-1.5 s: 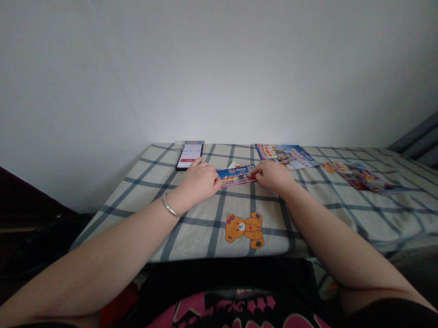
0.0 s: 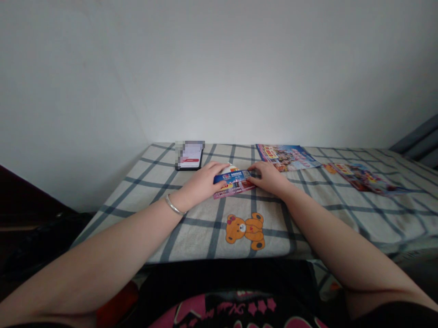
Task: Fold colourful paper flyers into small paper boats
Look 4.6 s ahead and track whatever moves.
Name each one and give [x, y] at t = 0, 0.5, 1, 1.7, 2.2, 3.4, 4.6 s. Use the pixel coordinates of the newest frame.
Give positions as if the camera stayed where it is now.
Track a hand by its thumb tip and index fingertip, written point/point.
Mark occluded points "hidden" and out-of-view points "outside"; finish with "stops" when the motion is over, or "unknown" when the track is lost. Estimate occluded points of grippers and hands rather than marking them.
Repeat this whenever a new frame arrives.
folded colourful paper flyer: [233, 180] [234, 175] [236, 169] [234, 178] [234, 178] [233, 176] [230, 174]
left hand: [224, 181]/[230, 167] [223, 174]/[228, 154] [221, 169]/[228, 167] [218, 180]/[228, 183] [230, 191]/[239, 188] [233, 195]/[239, 191] [233, 197]/[240, 187]
right hand: [248, 178]/[248, 172] [251, 172]/[248, 161] [252, 169]/[248, 171] [250, 183]/[247, 184] [251, 184]/[246, 186] [246, 180]/[244, 181] [248, 182]/[242, 184]

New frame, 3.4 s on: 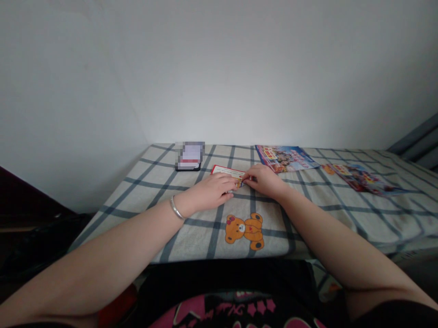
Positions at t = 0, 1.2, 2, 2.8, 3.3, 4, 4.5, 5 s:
right hand: [245, 181]/[243, 182] [247, 183]/[241, 184] [245, 184]/[241, 188] [253, 181]/[248, 187] [255, 181]/[249, 186] [255, 178]/[248, 174] [255, 179]/[243, 172] [252, 182]/[240, 172]

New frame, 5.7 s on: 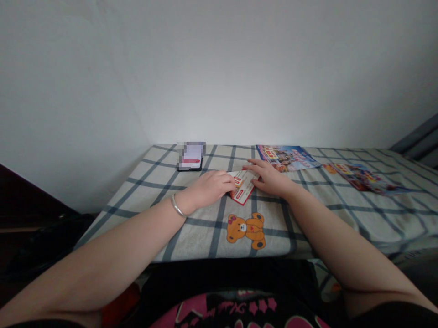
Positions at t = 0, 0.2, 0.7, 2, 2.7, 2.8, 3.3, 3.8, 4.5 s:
folded colourful paper flyer: [242, 185] [239, 186] [238, 185] [240, 177] stops
left hand: [230, 190]/[232, 194] [225, 184]/[230, 188] [230, 187]/[231, 182] [234, 183]/[229, 183] [233, 181]/[228, 179] [232, 181]/[230, 176] [229, 187]/[236, 185] [234, 194]/[235, 185] [227, 187]/[222, 187]
right hand: [255, 179]/[243, 168] [252, 186]/[241, 171] [247, 195]/[238, 181] [246, 181]/[245, 181] [245, 178]/[247, 178] [245, 178]/[247, 177] [246, 176]/[243, 174] [244, 182]/[241, 184] [260, 179]/[256, 182]

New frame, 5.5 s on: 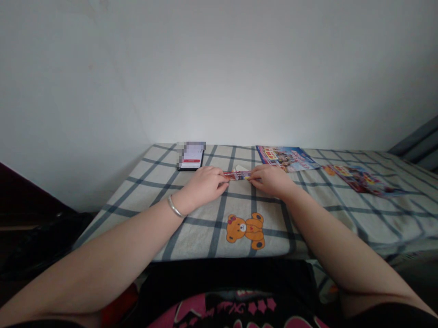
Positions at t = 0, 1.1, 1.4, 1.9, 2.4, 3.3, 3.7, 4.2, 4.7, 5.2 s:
folded colourful paper flyer: [239, 174] [239, 176] [238, 179] [235, 183] [236, 182] [235, 180] [233, 179] stops
left hand: [227, 184]/[226, 184] [225, 182]/[220, 186] [226, 185]/[227, 176] [228, 188]/[233, 174] [225, 182]/[239, 167] [223, 191]/[232, 189] [231, 197]/[238, 191] [231, 196]/[240, 188] [234, 197]/[242, 188] [235, 197]/[242, 188]
right hand: [250, 180]/[249, 182] [252, 179]/[251, 171] [249, 179]/[246, 178] [245, 186]/[241, 182] [247, 185]/[243, 178] [249, 186]/[246, 184] [246, 184]/[244, 185] [245, 183]/[245, 182] [247, 181]/[247, 179] [245, 181]/[245, 164]

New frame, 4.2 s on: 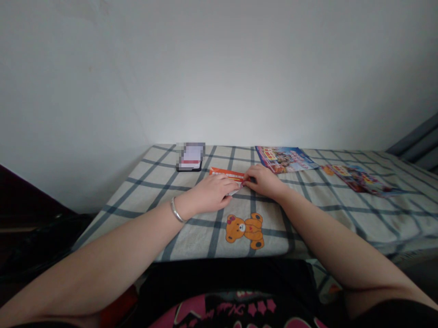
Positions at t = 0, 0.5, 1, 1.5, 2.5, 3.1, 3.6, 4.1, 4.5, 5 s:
left hand: [231, 196]/[239, 188] [233, 198]/[241, 189] [234, 198]/[241, 188] [233, 197]/[241, 189] [227, 197]/[234, 191] [228, 194]/[236, 191] [229, 189]/[233, 186] [230, 182]/[228, 179] [223, 179]/[225, 179] [224, 181]/[226, 174]
right hand: [244, 183]/[244, 182] [247, 182]/[246, 179] [245, 182]/[244, 164] [253, 179]/[246, 166] [244, 182]/[239, 167] [245, 183]/[239, 168] [244, 184]/[236, 171] [244, 181]/[239, 177] [248, 176]/[246, 176] [241, 182]/[238, 177]

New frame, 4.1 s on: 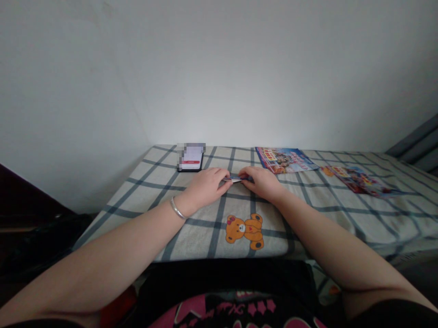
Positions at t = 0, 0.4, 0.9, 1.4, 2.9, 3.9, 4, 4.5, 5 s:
left hand: [231, 183]/[228, 180] [223, 180]/[226, 180] [224, 182]/[226, 175] [228, 187]/[233, 182] [220, 180]/[235, 179] [224, 185]/[238, 182] [225, 185]/[238, 183] [226, 187]/[237, 184] [223, 182]/[233, 180]

